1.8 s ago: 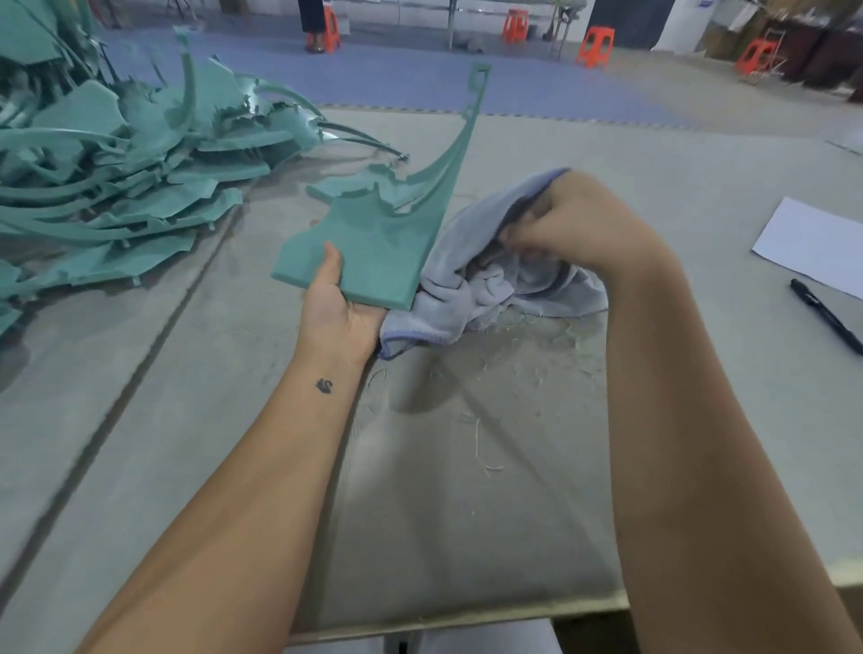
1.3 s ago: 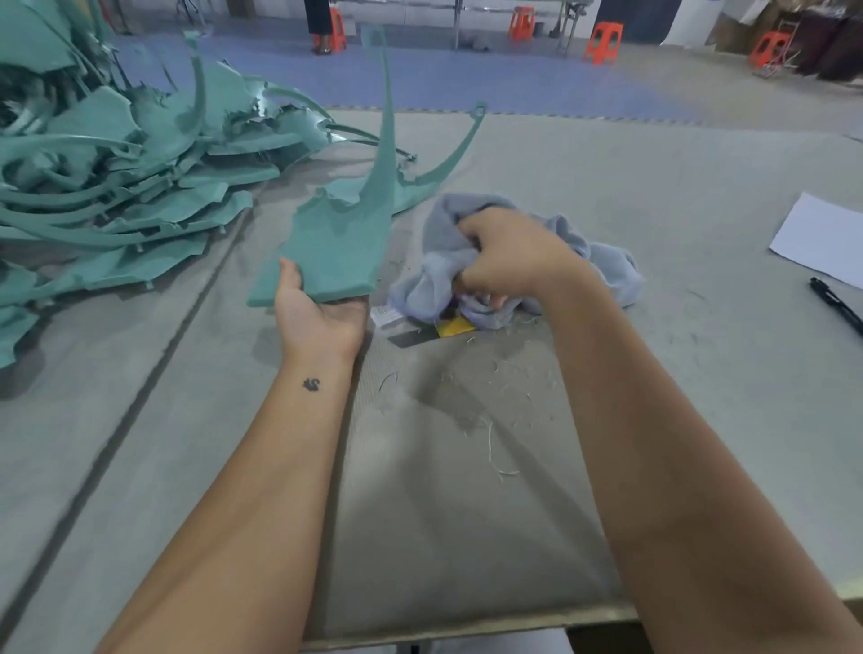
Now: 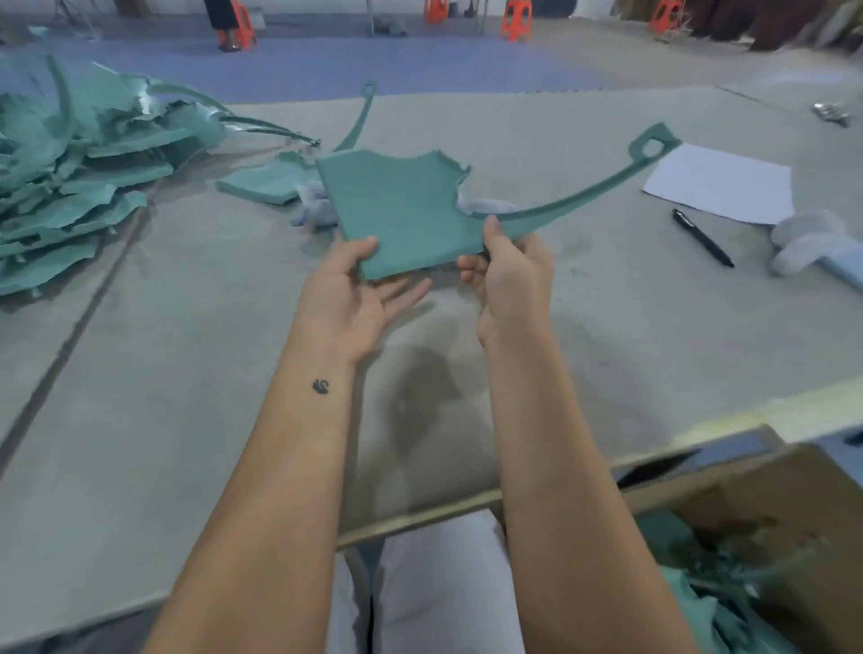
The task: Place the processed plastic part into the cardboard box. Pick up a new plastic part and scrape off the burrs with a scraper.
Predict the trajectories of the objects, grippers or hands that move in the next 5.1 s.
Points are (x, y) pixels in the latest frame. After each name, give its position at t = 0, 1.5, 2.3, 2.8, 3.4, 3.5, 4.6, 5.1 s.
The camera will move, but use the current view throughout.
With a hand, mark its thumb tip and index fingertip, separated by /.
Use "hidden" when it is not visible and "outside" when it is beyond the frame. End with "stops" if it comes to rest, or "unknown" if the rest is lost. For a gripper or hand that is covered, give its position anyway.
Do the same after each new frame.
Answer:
teal plastic part with curved arm: (405, 213) (765, 641) hidden hidden hidden hidden hidden hidden
blue-gray rag: (318, 205) (318, 205) (318, 205) (440, 207) (502, 219) stops
teal plastic part with curved arm: (274, 181) (274, 181) (274, 181) (274, 181) (274, 181) (269, 159) (223, 234) (215, 223)
yellow-handled scraper knife: (308, 284) (308, 284) (308, 284) (308, 284) (323, 256) (325, 251) (293, 184) (296, 204)
left hand: (377, 244)/(385, 224) (783, 542)/(809, 533) (280, 234)/(285, 218) (231, 237)/(245, 226) (311, 213)/(305, 205) (309, 208)/(307, 203) (214, 244)/(149, 214) (240, 228)/(239, 221)
right hand: (488, 221)/(484, 225) (858, 585)/(834, 583) (286, 205)/(283, 221) (373, 216)/(382, 207) (365, 301)/(357, 279) (365, 297)/(362, 280) (330, 212)/(322, 220) (324, 222)/(318, 229)

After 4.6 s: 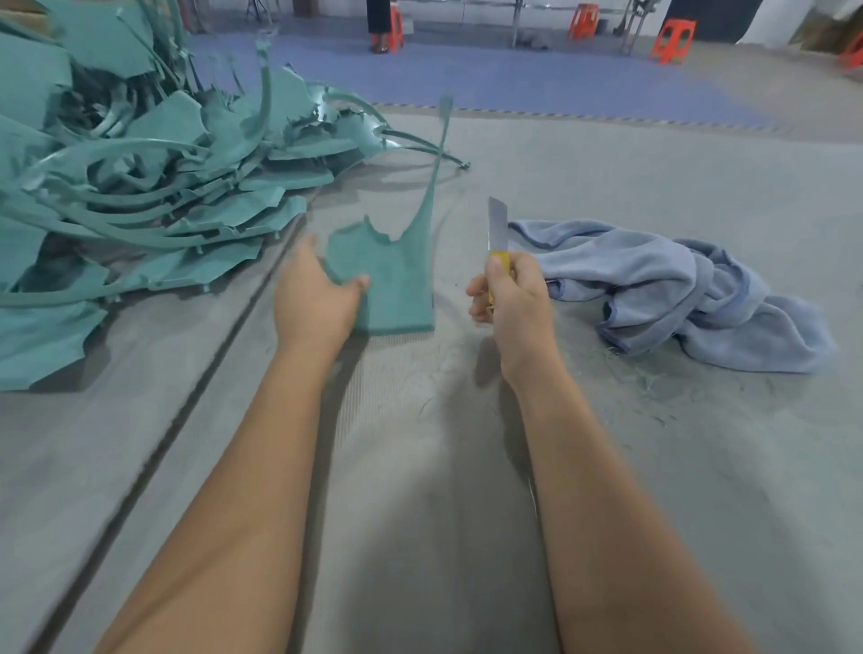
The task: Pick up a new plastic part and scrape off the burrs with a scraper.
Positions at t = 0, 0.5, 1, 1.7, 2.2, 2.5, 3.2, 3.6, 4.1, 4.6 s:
teal plastic part with curved arm: (391, 276) (406, 280) (368, 274) (427, 230) (363, 302) (394, 268) (511, 245) (481, 238) (438, 229) (447, 232)
yellow-handled scraper knife: (499, 253) (492, 272) (490, 263) (492, 272) (536, 249) (521, 254) (541, 281) (499, 278) (433, 310) (412, 327)
left hand: (365, 270)/(313, 230) (403, 267)/(399, 255) (356, 244)/(331, 191) (411, 261)/(415, 240) (378, 248)/(358, 280) (328, 198)/(333, 190) (479, 299)/(493, 297) (419, 297)/(427, 316) (409, 281)/(415, 302) (342, 248)/(425, 299)
right hand: (493, 261)/(484, 270) (483, 270)/(477, 278) (470, 264)/(471, 269) (486, 250)/(462, 270) (520, 246)/(499, 260) (516, 247)/(508, 278) (520, 283)/(497, 284) (508, 252)/(462, 274) (426, 292)/(426, 317) (414, 302)/(422, 335)

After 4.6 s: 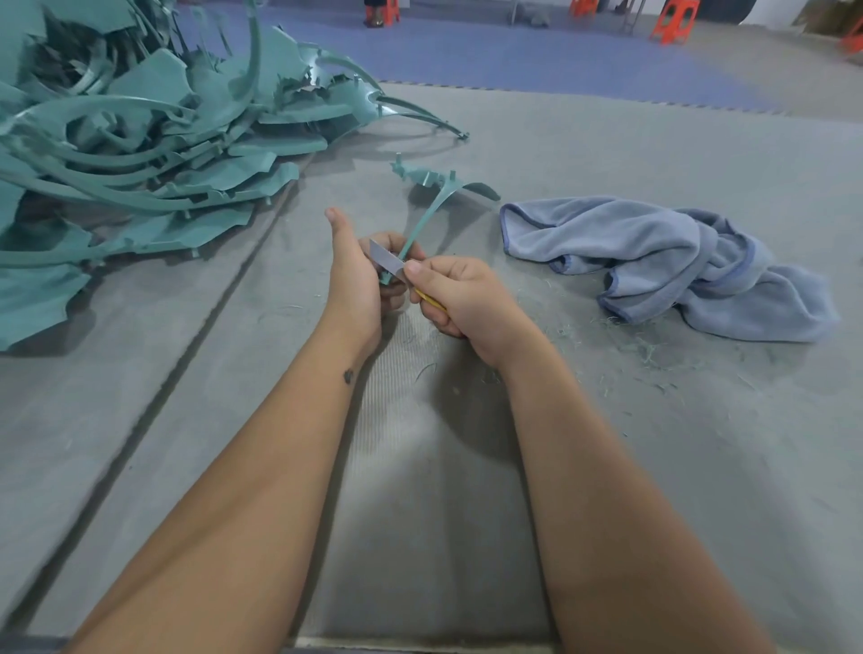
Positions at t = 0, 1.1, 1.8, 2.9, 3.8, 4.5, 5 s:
teal plastic part with curved arm: (445, 186) (451, 196) (469, 192) (467, 202) (497, 215) (495, 214) (489, 212)
yellow-handled scraper knife: (409, 279) (448, 242) (419, 268) (418, 254) (467, 237) (431, 252) (494, 233)
left hand: (335, 207)/(422, 261) (371, 216)/(408, 270) (406, 234)/(406, 261) (441, 253)/(426, 280) (429, 250)/(442, 258) (437, 248)/(442, 263) (434, 249)/(440, 227)
right hand: (410, 265)/(418, 298) (451, 234)/(447, 265) (422, 254)/(430, 288) (427, 253)/(419, 285) (476, 229)/(464, 250) (435, 251)/(426, 269) (495, 230)/(483, 239)

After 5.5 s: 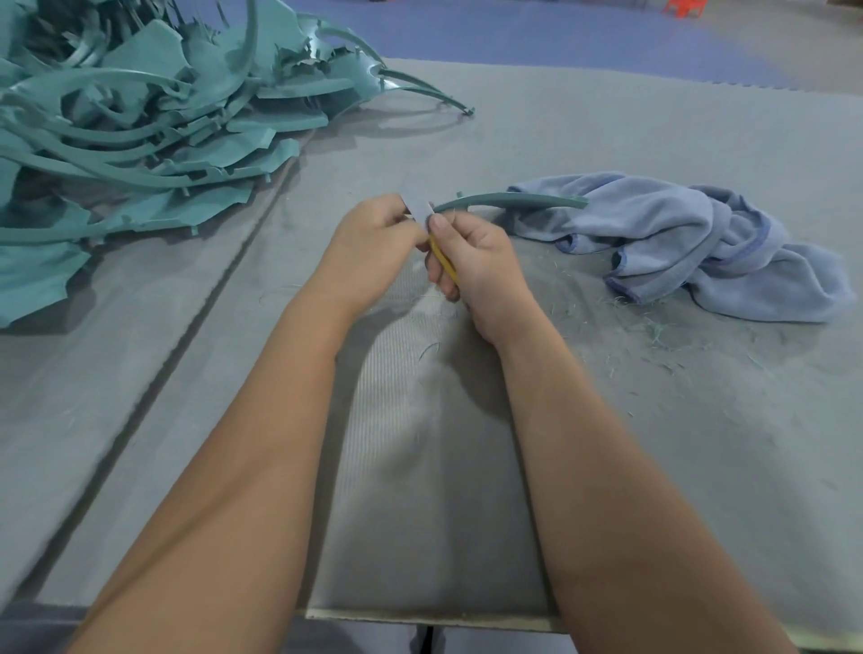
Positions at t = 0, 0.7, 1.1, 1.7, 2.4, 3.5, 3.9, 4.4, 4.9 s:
teal plastic part with curved arm: (502, 200) (502, 202) (501, 205) (502, 197) (444, 179) (452, 191) (470, 193) (477, 200) (453, 194)
yellow-handled scraper knife: (433, 236) (462, 208) (445, 226) (444, 210) (492, 207) (492, 201) (452, 218) (466, 218) (516, 213)
left hand: (421, 230)/(432, 238) (466, 190)/(450, 217) (422, 223)/(443, 230) (449, 217)/(445, 245) (387, 193)/(392, 204) (408, 213)/(406, 202) (425, 211)/(425, 191) (422, 206)/(421, 219) (394, 201)/(393, 212)
right hand: (435, 221)/(425, 246) (470, 212)/(459, 237) (453, 218)/(441, 243) (456, 217)/(466, 253) (493, 206)/(483, 223) (498, 192)/(466, 214) (458, 204)/(440, 238) (476, 205)/(459, 243) (524, 204)/(498, 226)

